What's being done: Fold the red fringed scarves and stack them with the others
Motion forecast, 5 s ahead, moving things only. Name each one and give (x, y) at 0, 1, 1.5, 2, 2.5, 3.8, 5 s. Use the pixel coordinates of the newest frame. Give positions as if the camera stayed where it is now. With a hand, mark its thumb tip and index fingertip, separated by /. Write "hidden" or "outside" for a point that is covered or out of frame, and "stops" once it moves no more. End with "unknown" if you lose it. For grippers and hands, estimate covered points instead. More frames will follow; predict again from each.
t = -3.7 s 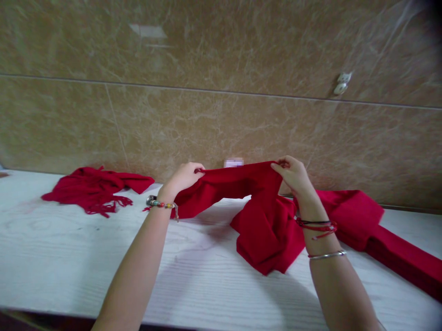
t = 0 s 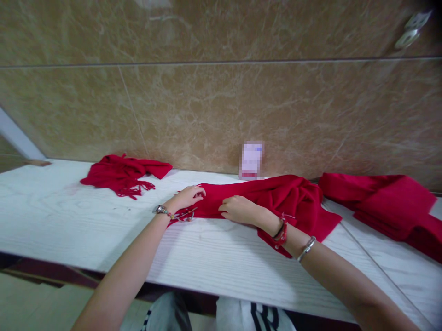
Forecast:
red fringed scarf: (259, 197) (260, 180) (253, 191) (249, 186) (246, 184) (238, 202) (247, 188)
left hand: (203, 197)/(206, 198) (216, 126)/(218, 133) (237, 155)/(238, 147) (219, 148)/(225, 151) (192, 156)/(197, 160) (230, 151)/(225, 152) (208, 144)/(211, 151)
right hand: (223, 213)/(221, 214) (263, 162)/(256, 160) (247, 171)/(242, 169) (259, 163)/(252, 161) (261, 162)/(253, 161) (229, 187)/(231, 179) (255, 170)/(248, 167)

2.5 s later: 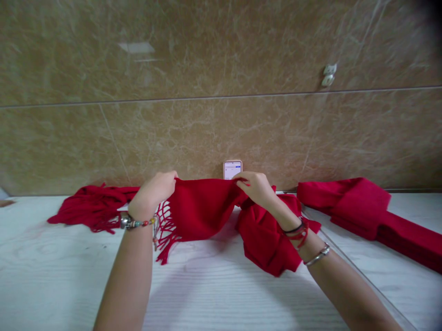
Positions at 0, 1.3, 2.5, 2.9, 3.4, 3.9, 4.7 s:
red fringed scarf: (228, 204) (220, 225) (228, 209) (221, 204) (220, 219) (222, 212) (226, 214)
left hand: (173, 182)/(179, 185) (205, 177)/(202, 177) (185, 171)/(189, 176) (218, 189)/(221, 187) (194, 165)/(195, 173) (206, 195)/(207, 183) (204, 191)/(204, 181)
right hand: (239, 181)/(232, 181) (212, 209)/(213, 201) (235, 189)/(228, 187) (231, 185)/(226, 184) (224, 202)/(221, 202) (243, 183)/(234, 181) (241, 186)/(231, 183)

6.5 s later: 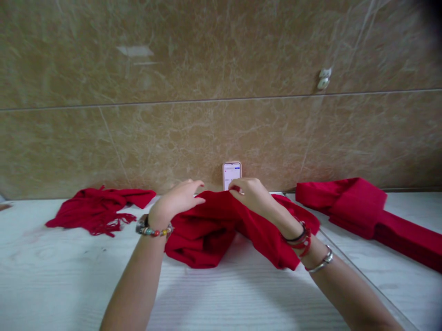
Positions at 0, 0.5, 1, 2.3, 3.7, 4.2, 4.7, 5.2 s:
red fringed scarf: (224, 214) (223, 221) (219, 223) (215, 207) (221, 226) (221, 227) (225, 221) (223, 219)
left hand: (203, 198)/(207, 189) (214, 186)/(215, 192) (206, 201)/(213, 200) (193, 172)/(187, 179) (219, 200)/(222, 199) (219, 211)/(223, 205) (225, 213)/(229, 208) (224, 213)/(227, 207)
right hand: (234, 190)/(228, 192) (221, 199)/(220, 194) (226, 200)/(223, 202) (233, 187)/(223, 181) (231, 225)/(229, 217) (233, 230)/(230, 217) (238, 216)/(241, 208) (238, 217)/(238, 207)

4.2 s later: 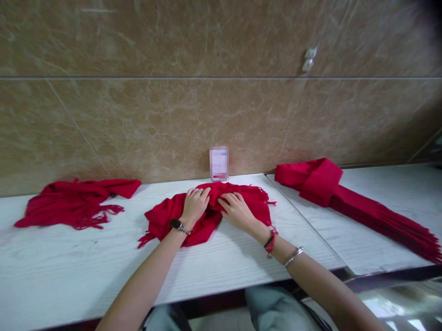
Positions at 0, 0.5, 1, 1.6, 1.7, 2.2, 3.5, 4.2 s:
red fringed scarf: (210, 210) (213, 204) (212, 203) (209, 202) (208, 205) (212, 205) (207, 202) (203, 202)
left hand: (207, 196)/(211, 190) (213, 196)/(216, 193) (212, 197)/(215, 192) (212, 197)/(218, 185) (220, 203)/(224, 189) (216, 201)/(221, 198) (202, 193)/(210, 187) (182, 185)/(187, 179)
right hand: (221, 211)/(218, 200) (225, 198)/(228, 191) (225, 199)/(225, 190) (239, 189)/(231, 187) (236, 193)/(229, 192) (230, 201)/(226, 200) (248, 186)/(242, 181) (250, 187)/(247, 186)

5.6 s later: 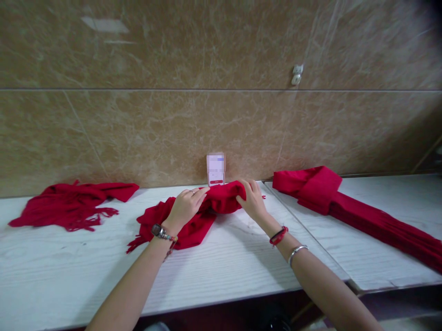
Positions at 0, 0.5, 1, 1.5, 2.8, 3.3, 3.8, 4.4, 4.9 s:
red fringed scarf: (202, 210) (202, 205) (204, 207) (201, 201) (197, 201) (200, 202) (199, 200) stops
left hand: (204, 196)/(209, 190) (204, 194)/(205, 193) (199, 207)/(201, 204) (213, 206)/(216, 198) (192, 189)/(195, 185) (202, 196)/(208, 192) (190, 198)/(198, 189) (193, 194)/(201, 189) (185, 195)/(194, 183)
right hand: (239, 194)/(235, 184) (258, 186)/(251, 176) (242, 201)/(237, 203) (235, 193)/(230, 193) (249, 193)/(239, 187) (249, 191)/(239, 187) (254, 186)/(247, 183) (253, 185)/(245, 184) (258, 182)/(254, 181)

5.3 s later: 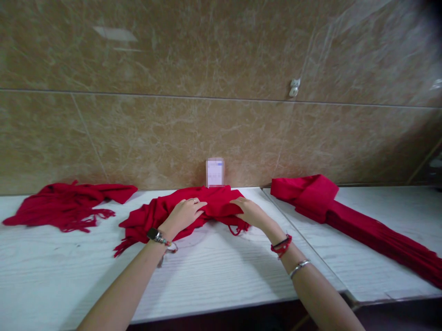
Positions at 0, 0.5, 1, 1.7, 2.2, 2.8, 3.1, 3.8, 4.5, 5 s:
red fringed scarf: (192, 207) (195, 207) (191, 210) (195, 215) (196, 212) (195, 217) (193, 218) (192, 212) (196, 212) (195, 216)
left hand: (201, 209)/(208, 204) (183, 198)/(191, 190) (215, 210)/(215, 207) (190, 205)/(202, 198) (169, 191)/(177, 187) (181, 191)/(187, 188) (176, 193)/(184, 190) (184, 191)/(188, 190) (191, 198)/(191, 187) (166, 228)/(169, 208)
right hand: (237, 213)/(229, 203) (252, 190)/(246, 188) (251, 192)/(245, 189) (232, 210)/(229, 201) (255, 188)/(252, 183) (243, 197)/(241, 188) (217, 246)/(210, 231) unknown

